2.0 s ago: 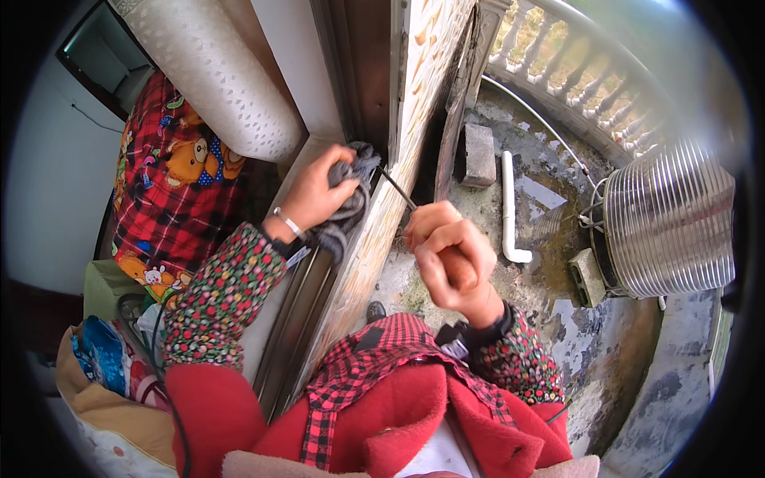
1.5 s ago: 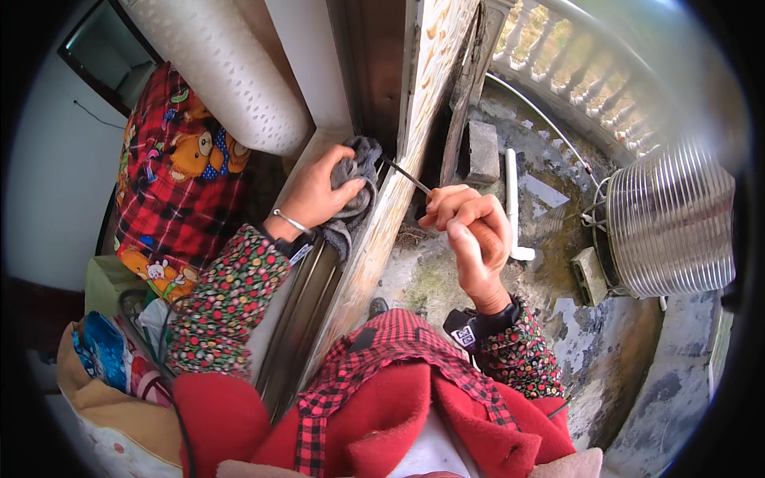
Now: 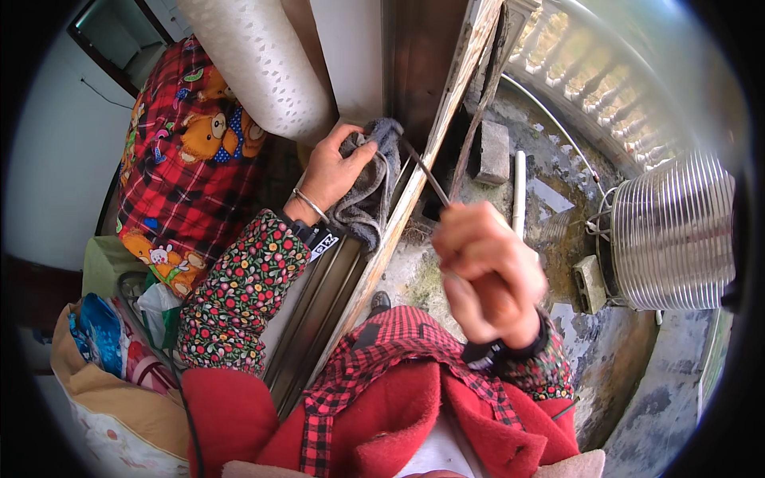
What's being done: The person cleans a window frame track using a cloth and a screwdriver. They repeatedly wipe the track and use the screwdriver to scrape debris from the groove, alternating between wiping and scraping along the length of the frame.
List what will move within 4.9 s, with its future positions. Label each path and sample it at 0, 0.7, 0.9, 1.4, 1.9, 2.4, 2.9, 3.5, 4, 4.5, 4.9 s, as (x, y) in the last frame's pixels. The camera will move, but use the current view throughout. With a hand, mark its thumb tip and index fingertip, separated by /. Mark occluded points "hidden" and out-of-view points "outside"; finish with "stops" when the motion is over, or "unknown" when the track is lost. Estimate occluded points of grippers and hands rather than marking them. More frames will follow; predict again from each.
grey cloth: (371, 185) (370, 197) (369, 200) (355, 209) (365, 190) (364, 198) (379, 185) (382, 194) (382, 192) (383, 198) (380, 198)
wooden-handled screwdriver: (447, 203) (440, 176) (445, 168) (418, 140) (417, 148) (399, 118) (463, 157) (435, 142) (427, 144) (388, 118) (385, 94)
left hand: (375, 146)/(365, 134) (372, 169)/(369, 143) (372, 171)/(371, 152) (362, 177)/(364, 158) (373, 156)/(377, 137) (373, 170)/(374, 149) (380, 150)/(379, 118) (391, 164)/(394, 135) (392, 161)/(399, 136) (393, 163)/(401, 139) (388, 171)/(395, 148)
right hand: (444, 272)/(465, 270) (445, 217)/(460, 217) (451, 185)/(463, 184) (392, 136)/(400, 140) (427, 163)/(440, 158) (363, 126)/(377, 125) (516, 194)/(529, 189) (422, 140)/(425, 139) (399, 145)/(411, 141) (347, 123)/(360, 126) (349, 118)/(368, 125)

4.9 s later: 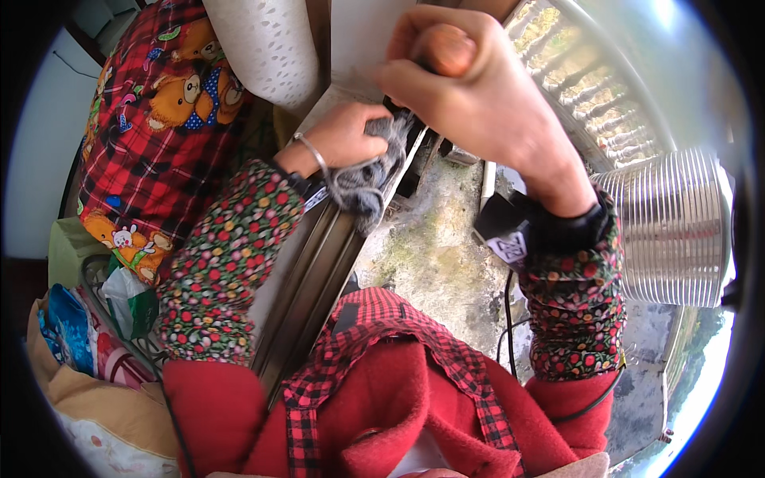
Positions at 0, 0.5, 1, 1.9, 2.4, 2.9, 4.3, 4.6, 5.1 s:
grey cloth: (368, 173) (367, 179) (339, 195) (380, 174) (384, 172) (382, 180) (361, 197) (370, 172) (369, 173)
wooden-handled screwdriver: (430, 62) (484, 141) (482, 151) (466, 112) (460, 124) (443, 111) (474, 117) (418, 40) (453, 88)
left hand: (380, 145)/(388, 121) (373, 152)/(377, 125) (355, 164)/(356, 137) (394, 142)/(399, 119) (394, 141)/(400, 119) (394, 146)/(401, 127) (371, 170)/(373, 150) (386, 140)/(386, 116) (379, 143)/(375, 123)
right hand: (383, 81)/(403, 93) (503, 147)/(513, 154) (522, 154)/(526, 162) (485, 96)/(490, 108) (437, 111)/(447, 108) (434, 86)/(445, 97) (444, 100)/(451, 111) (378, 44)/(410, 61) (459, 47)/(462, 67)

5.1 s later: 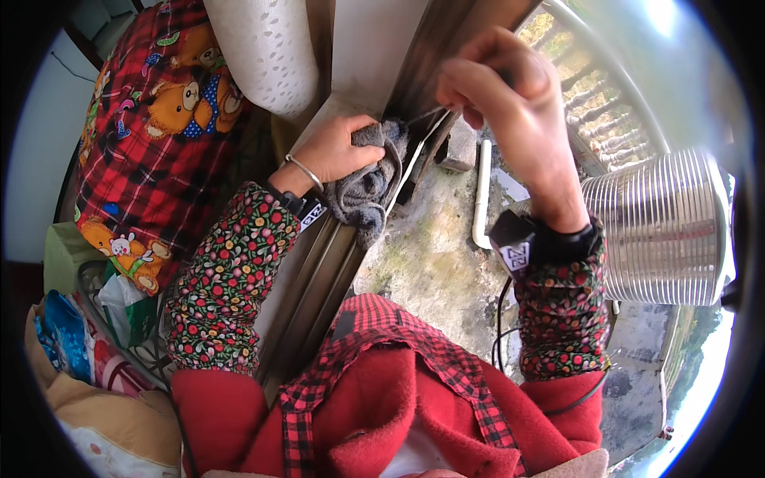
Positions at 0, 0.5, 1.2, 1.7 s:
grey cloth: (368, 183) (359, 172) (344, 189) (341, 210)
wooden-handled screwdriver: (454, 103) (469, 112) (472, 132) (505, 179)
left hand: (378, 153)/(374, 133) (365, 146)/(359, 127) (349, 160)/(347, 136) (337, 191)/(357, 159)
right hand: (461, 63)/(463, 82) (484, 95)/(487, 102) (492, 102)/(494, 114) (546, 180)/(543, 187)

